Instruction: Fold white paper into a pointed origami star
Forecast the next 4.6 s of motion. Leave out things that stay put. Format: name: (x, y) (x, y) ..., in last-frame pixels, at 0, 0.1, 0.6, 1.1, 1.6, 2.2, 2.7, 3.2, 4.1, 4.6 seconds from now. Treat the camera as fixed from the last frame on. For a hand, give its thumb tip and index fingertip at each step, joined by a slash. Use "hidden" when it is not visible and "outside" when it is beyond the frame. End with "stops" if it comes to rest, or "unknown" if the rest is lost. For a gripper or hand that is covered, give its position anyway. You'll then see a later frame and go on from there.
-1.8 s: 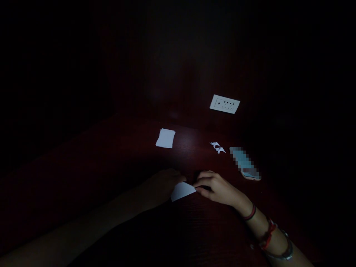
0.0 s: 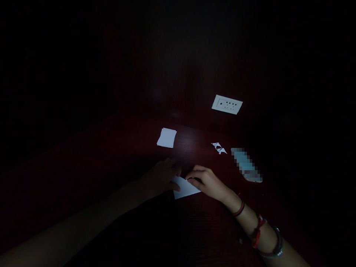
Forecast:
white folded paper triangle: (184, 188) (184, 188) (186, 187) (186, 189) (186, 187) (187, 187) (187, 187) (184, 184) (182, 167) (190, 173)
left hand: (181, 188)/(179, 177) (179, 187)/(181, 179) (178, 194)/(186, 184) (178, 195)/(186, 183) (178, 194)/(186, 182) (178, 194)/(186, 183) (178, 194)/(187, 182) (180, 195)/(185, 178) (175, 168)/(182, 164) (186, 176)/(187, 175)
right hand: (190, 181)/(185, 180) (191, 180)/(185, 180) (189, 179)/(187, 181) (187, 179)/(186, 181) (188, 178)/(188, 179) (191, 180)/(187, 180) (189, 179)/(187, 180) (199, 174)/(201, 177) (197, 171)/(196, 164) (198, 167)/(196, 164)

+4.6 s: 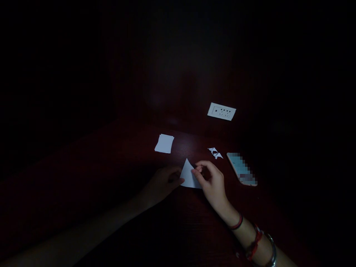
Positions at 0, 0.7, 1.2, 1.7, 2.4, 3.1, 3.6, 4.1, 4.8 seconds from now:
white folded paper triangle: (189, 177) (187, 178) (187, 178) (186, 180) (187, 183) (189, 187) (188, 181) (185, 199) (185, 185)
left hand: (184, 180)/(185, 179) (183, 172)/(187, 174) (177, 166)/(180, 170) (181, 171)/(184, 174) (180, 178)/(183, 181) (184, 173)/(182, 177) (185, 179)/(186, 181) (184, 173)/(181, 174) (182, 175)/(185, 167)
right hand: (195, 171)/(194, 168) (191, 177)/(187, 179) (199, 178)/(197, 182) (193, 179)/(191, 181) (193, 185)/(190, 187) (192, 179)/(189, 180) (192, 182)/(192, 184) (197, 181)/(189, 178) (192, 186)/(192, 192)

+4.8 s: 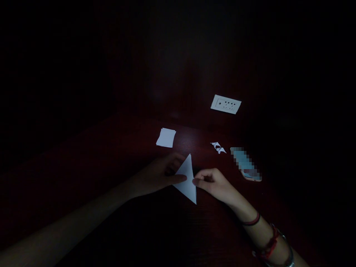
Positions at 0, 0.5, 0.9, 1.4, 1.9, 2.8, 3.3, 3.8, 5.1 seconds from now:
white folded paper triangle: (187, 179) (182, 183) (183, 187) (185, 188) (185, 189) stops
left hand: (184, 170)/(187, 161) (184, 180)/(184, 170) (181, 179)/(182, 156) (179, 188)/(186, 187) (179, 188)/(186, 187) (177, 191)/(184, 189) (178, 191)/(186, 186) stops
right hand: (194, 181)/(194, 187) (192, 183)/(190, 185) (192, 183)/(189, 185) (191, 183)/(187, 184) (192, 181)/(188, 183) (189, 182)/(187, 185) (189, 182)/(188, 184) stops

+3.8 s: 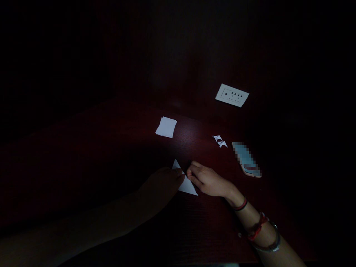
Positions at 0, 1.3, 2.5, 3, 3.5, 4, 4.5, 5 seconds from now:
white folded paper triangle: (185, 182) (186, 182) (188, 188) (179, 190) (180, 183) stops
left hand: (177, 184)/(184, 181) (178, 185)/(185, 181) (182, 188)/(187, 176) (183, 180)/(181, 181) (186, 172)/(187, 175) (182, 178)/(185, 180) (183, 175)/(185, 181) (184, 175)/(186, 181)
right hand: (191, 178)/(190, 180) (193, 178)/(188, 179) (191, 181)/(190, 178) (191, 180)/(190, 181) (200, 177)/(191, 176) (194, 176)/(190, 175) (203, 175)/(201, 177) (197, 177)/(194, 179)

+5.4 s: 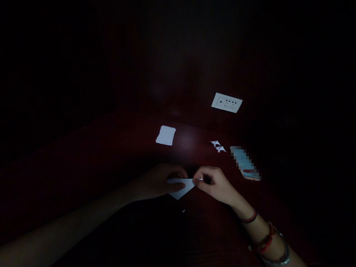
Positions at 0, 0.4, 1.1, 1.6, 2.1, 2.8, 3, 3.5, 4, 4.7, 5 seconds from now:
white folded paper triangle: (180, 186) (184, 181) (183, 188) (178, 197) (180, 197) (184, 204) (185, 204) (185, 205) (186, 206) (182, 188) (180, 186)
left hand: (184, 184)/(187, 181) (184, 175)/(187, 172) (184, 173)/(187, 171) (187, 174)/(188, 175) (187, 174)/(189, 174) (185, 175)/(186, 181) (184, 175)/(185, 182) (184, 174)/(184, 183) (184, 176)/(183, 183) (184, 178)/(185, 182) (180, 176)/(183, 179)
right hand: (197, 183)/(195, 184) (194, 175)/(194, 173) (192, 174)/(191, 175) (190, 176)/(188, 179) (192, 177)/(190, 179) (192, 179)/(188, 180) (191, 180)/(188, 181) (192, 181)/(188, 183) (192, 181)/(188, 184) (196, 172)/(195, 167) (199, 171)/(197, 174)

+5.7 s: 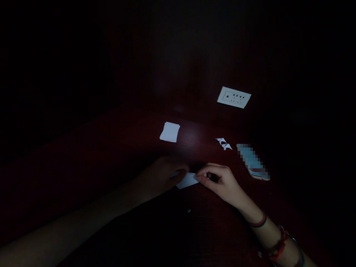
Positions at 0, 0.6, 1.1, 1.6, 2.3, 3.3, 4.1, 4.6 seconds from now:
white folded paper triangle: (187, 180) (192, 178) (193, 180) (192, 179) (189, 178) (187, 176) (189, 174) (190, 173)
left hand: (186, 174)/(189, 176) (189, 177)/(190, 178) (188, 178)/(189, 183) (187, 177)/(189, 181) (186, 174)/(188, 180) (185, 175)/(193, 166) (185, 171)/(197, 153) (185, 174)/(198, 154)
right hand: (200, 177)/(198, 179) (198, 178)/(194, 179) (212, 180)/(212, 183) (199, 178)/(196, 180) (207, 177)/(204, 173) (198, 175)/(193, 175) (196, 176)/(192, 174) (197, 175)/(195, 179)

